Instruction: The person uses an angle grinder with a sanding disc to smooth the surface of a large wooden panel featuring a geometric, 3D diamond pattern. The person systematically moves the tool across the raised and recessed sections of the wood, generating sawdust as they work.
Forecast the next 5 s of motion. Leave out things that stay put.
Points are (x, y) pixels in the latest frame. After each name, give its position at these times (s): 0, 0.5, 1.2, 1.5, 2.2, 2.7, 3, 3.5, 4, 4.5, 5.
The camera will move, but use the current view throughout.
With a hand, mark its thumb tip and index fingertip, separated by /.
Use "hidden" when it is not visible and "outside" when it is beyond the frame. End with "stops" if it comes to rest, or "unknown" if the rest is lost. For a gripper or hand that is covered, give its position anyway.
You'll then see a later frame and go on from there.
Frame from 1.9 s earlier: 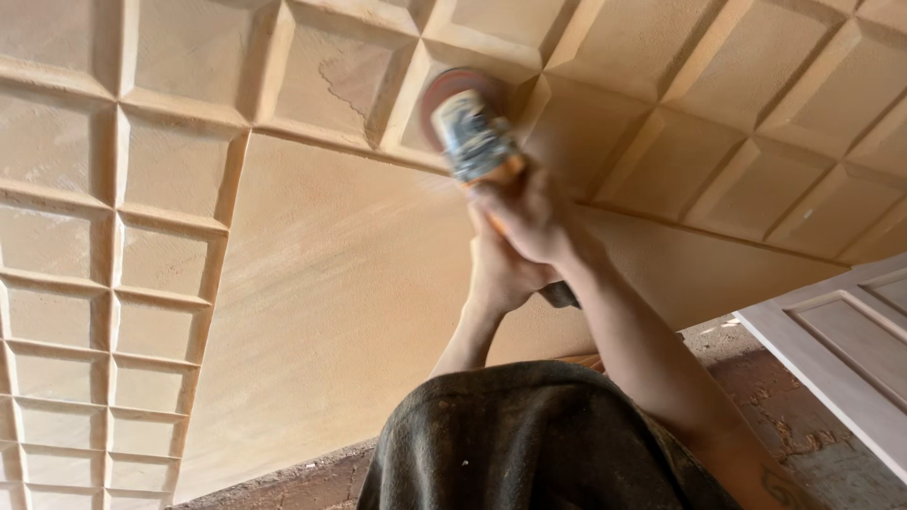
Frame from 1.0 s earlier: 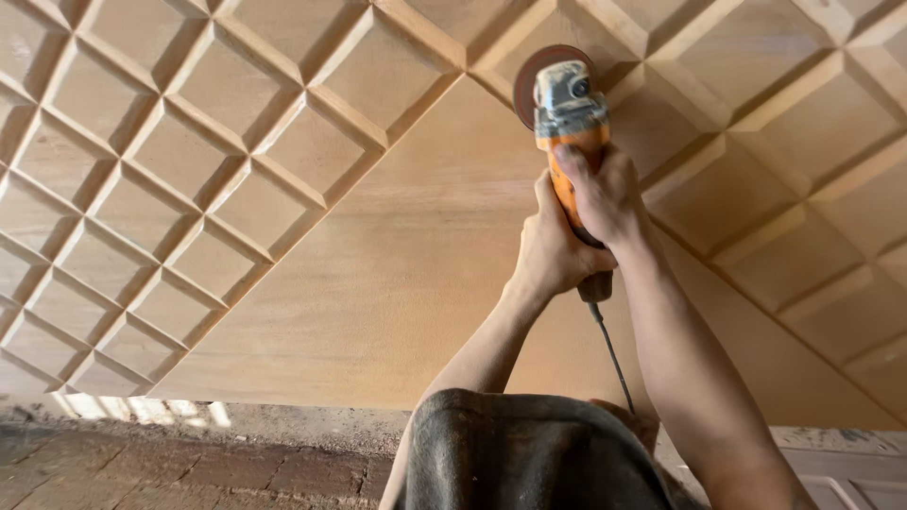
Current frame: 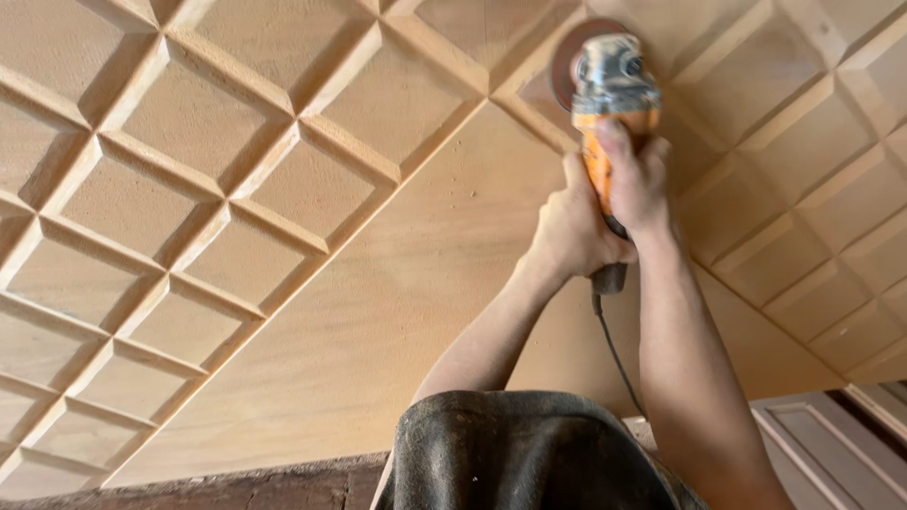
orange angle grinder with sanding disc: (615, 130) (636, 138) (634, 185) (611, 198) (667, 171) (649, 162) (579, 156) (688, 100) (745, 83) (728, 55) (741, 65)
left hand: (634, 246)/(584, 174) (649, 255)/(605, 174) (658, 284)/(606, 219) (659, 284)/(596, 227) (676, 279)/(632, 209) (659, 269)/(613, 195) (639, 246)/(576, 185) (703, 223)/(648, 145) (742, 207)/(694, 131) (735, 183)/(682, 94) (736, 194)/(685, 104)
right hand: (610, 128)/(595, 116) (637, 129)/(620, 118) (629, 183)/(612, 180) (608, 201)/(598, 198) (662, 164)/(644, 157) (643, 152)/(627, 146) (569, 166)/(566, 159) (687, 91)/(660, 99) (753, 64)/(722, 67) (731, 31)/(701, 33) (740, 53)/(716, 47)

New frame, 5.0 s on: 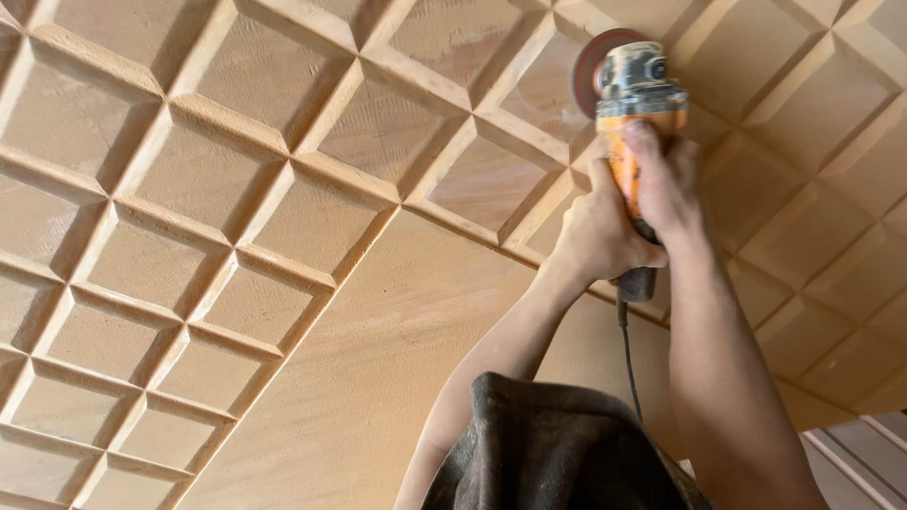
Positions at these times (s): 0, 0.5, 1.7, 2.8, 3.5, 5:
orange angle grinder with sanding disc: (639, 136) (608, 177) (631, 155) (675, 156) (550, 92) (547, 96)
left hand: (659, 256)/(600, 172) (665, 275)/(598, 216) (657, 273)/(602, 202) (683, 282)/(633, 195) (601, 208)/(533, 137) (600, 215)/(529, 150)
right hand: (632, 128)/(618, 118) (598, 185)/(590, 179) (619, 151)/(605, 146) (671, 146)/(652, 136) (532, 77)/(524, 71) (535, 87)/(528, 76)

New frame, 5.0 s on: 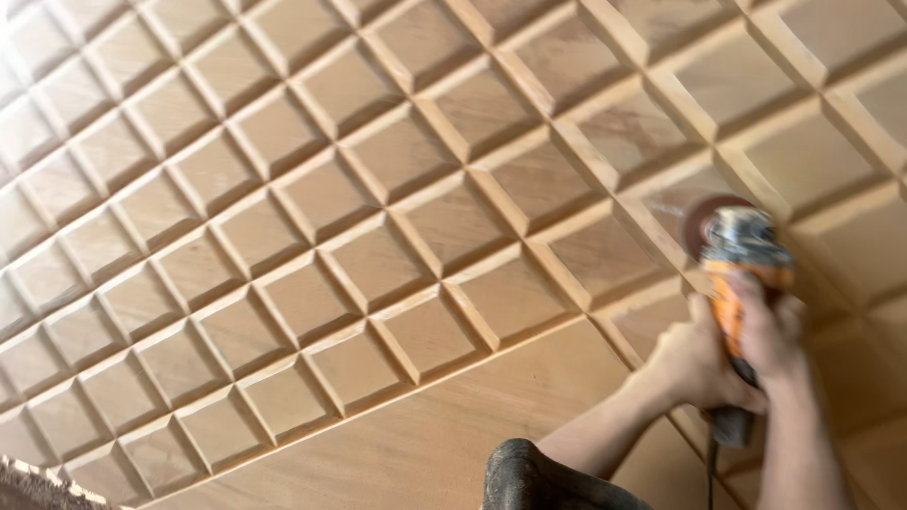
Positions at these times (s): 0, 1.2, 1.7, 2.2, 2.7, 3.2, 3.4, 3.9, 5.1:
orange angle grinder with sanding disc: (745, 288) (751, 286) (763, 258) (753, 250) (770, 278) (665, 300) (675, 302) (665, 287) (646, 320)
left hand: (769, 411)/(705, 321) (773, 406)/(713, 324) (776, 382)/(725, 293) (768, 376)/(717, 288) (777, 411)/(727, 315) (684, 417)/(638, 328) (673, 424)/(639, 322) (662, 408)/(634, 319) (648, 444)/(612, 356)
right hand: (739, 277)/(728, 265) (745, 274)/(725, 271) (764, 245)/(744, 240) (754, 238)/(729, 237) (782, 268)/(760, 252) (658, 292)/(650, 287) (670, 291)/(660, 286) (663, 273)/(650, 268) (634, 313)/(628, 310)

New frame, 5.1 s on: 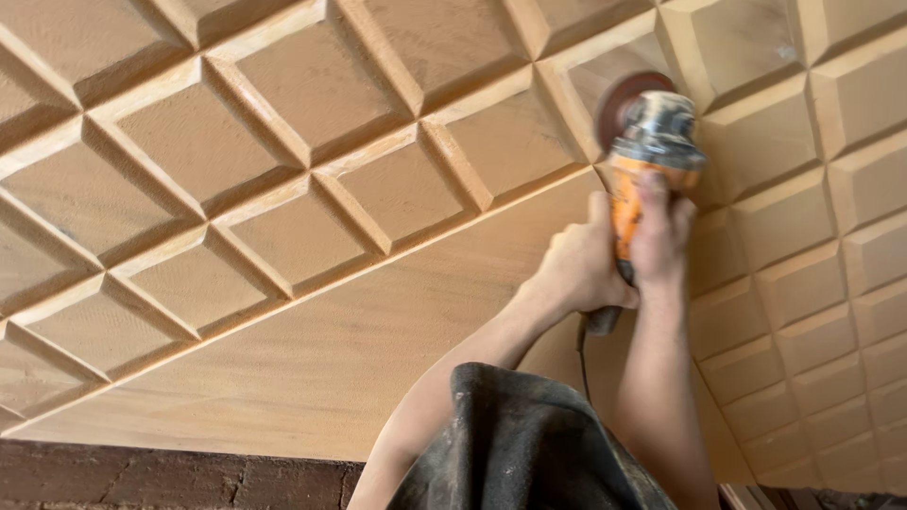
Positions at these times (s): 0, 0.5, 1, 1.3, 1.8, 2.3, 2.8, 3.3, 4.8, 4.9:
orange angle grinder with sanding disc: (649, 178) (624, 201) (635, 170) (677, 182) (504, 189) (532, 201) (535, 213) (530, 215) (553, 253) (539, 244)
left hand: (634, 301)/(600, 218) (617, 314)/(585, 234) (627, 289)/(595, 210) (658, 299)/(632, 215) (549, 289)/(494, 221) (527, 310)/(499, 224) (523, 323)/(507, 220) (527, 326)/(495, 226) (559, 349)/(526, 278) (551, 334)/(515, 264)
right hand: (644, 171)/(622, 167) (624, 198)/(607, 188) (633, 170)/(616, 161) (681, 175)/(659, 167) (486, 196)/(491, 194) (522, 190)/(514, 181) (527, 200)/(524, 187) (519, 212)/(513, 201) (537, 249)/(535, 242) (528, 246)/(519, 227)

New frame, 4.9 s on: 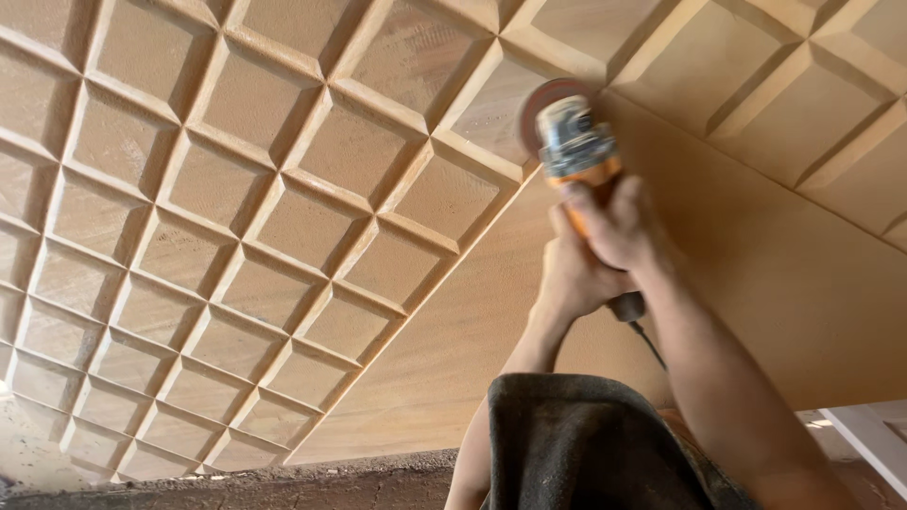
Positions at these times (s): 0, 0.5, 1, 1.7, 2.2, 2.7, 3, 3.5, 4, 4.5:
orange angle grinder with sanding disc: (588, 181) (574, 187) (543, 169) (564, 179) (705, 219) (610, 233) (675, 158) (682, 195) (588, 292) (559, 308)
left hand: (643, 263)/(580, 211) (601, 280)/(561, 206) (587, 256)/(543, 184) (614, 262)/(550, 197) (711, 331)/(663, 249) (696, 293)/(616, 247) (728, 252)/(656, 198) (737, 284)/(662, 232) (650, 353)/(592, 302) (600, 362)/(575, 323)
right hand: (565, 188)/(560, 175) (534, 189)/(538, 172) (532, 178)/(533, 169) (539, 179)/(539, 173) (692, 225)/(677, 210) (590, 247)/(606, 232) (653, 157)/(648, 150) (655, 208)/(651, 198) (572, 315)/(583, 291) (548, 325)/(555, 301)

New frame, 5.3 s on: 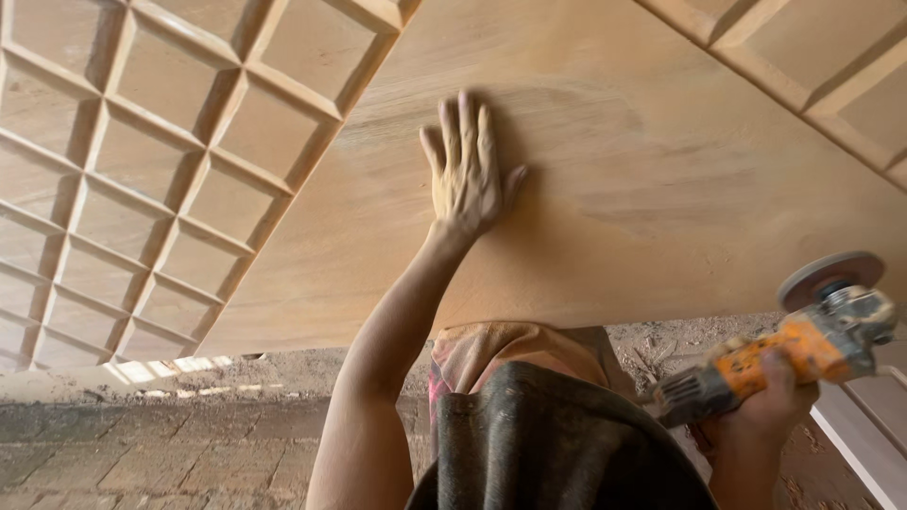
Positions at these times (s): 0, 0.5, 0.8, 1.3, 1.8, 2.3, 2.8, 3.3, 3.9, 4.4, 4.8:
orange angle grinder with sanding disc: (794, 351) (751, 353) (696, 314) (580, 325) (334, 235) (353, 136) (341, 123) (369, 104) (400, 142) (400, 160) (396, 179)
left hand: (531, 162)/(482, 97) (572, 219)/(550, 161) (391, 182)/(326, 196) (374, 292)/(348, 255) (363, 352)/(322, 260) (407, 217)/(365, 158) (377, 203)/(352, 160) (387, 209)/(362, 147) (402, 244)/(383, 181) (406, 241)/(387, 182) (410, 254)/(388, 201)
right hand: (766, 366)/(781, 341) (721, 370)/(748, 326) (666, 347)/(675, 302) (555, 339)/(566, 309) (319, 269)/(337, 249) (337, 157)/(360, 151) (318, 146)/(348, 141) (331, 119)/(351, 122) (368, 157)/(388, 159) (363, 167)/(383, 167) (363, 189)/(381, 183)

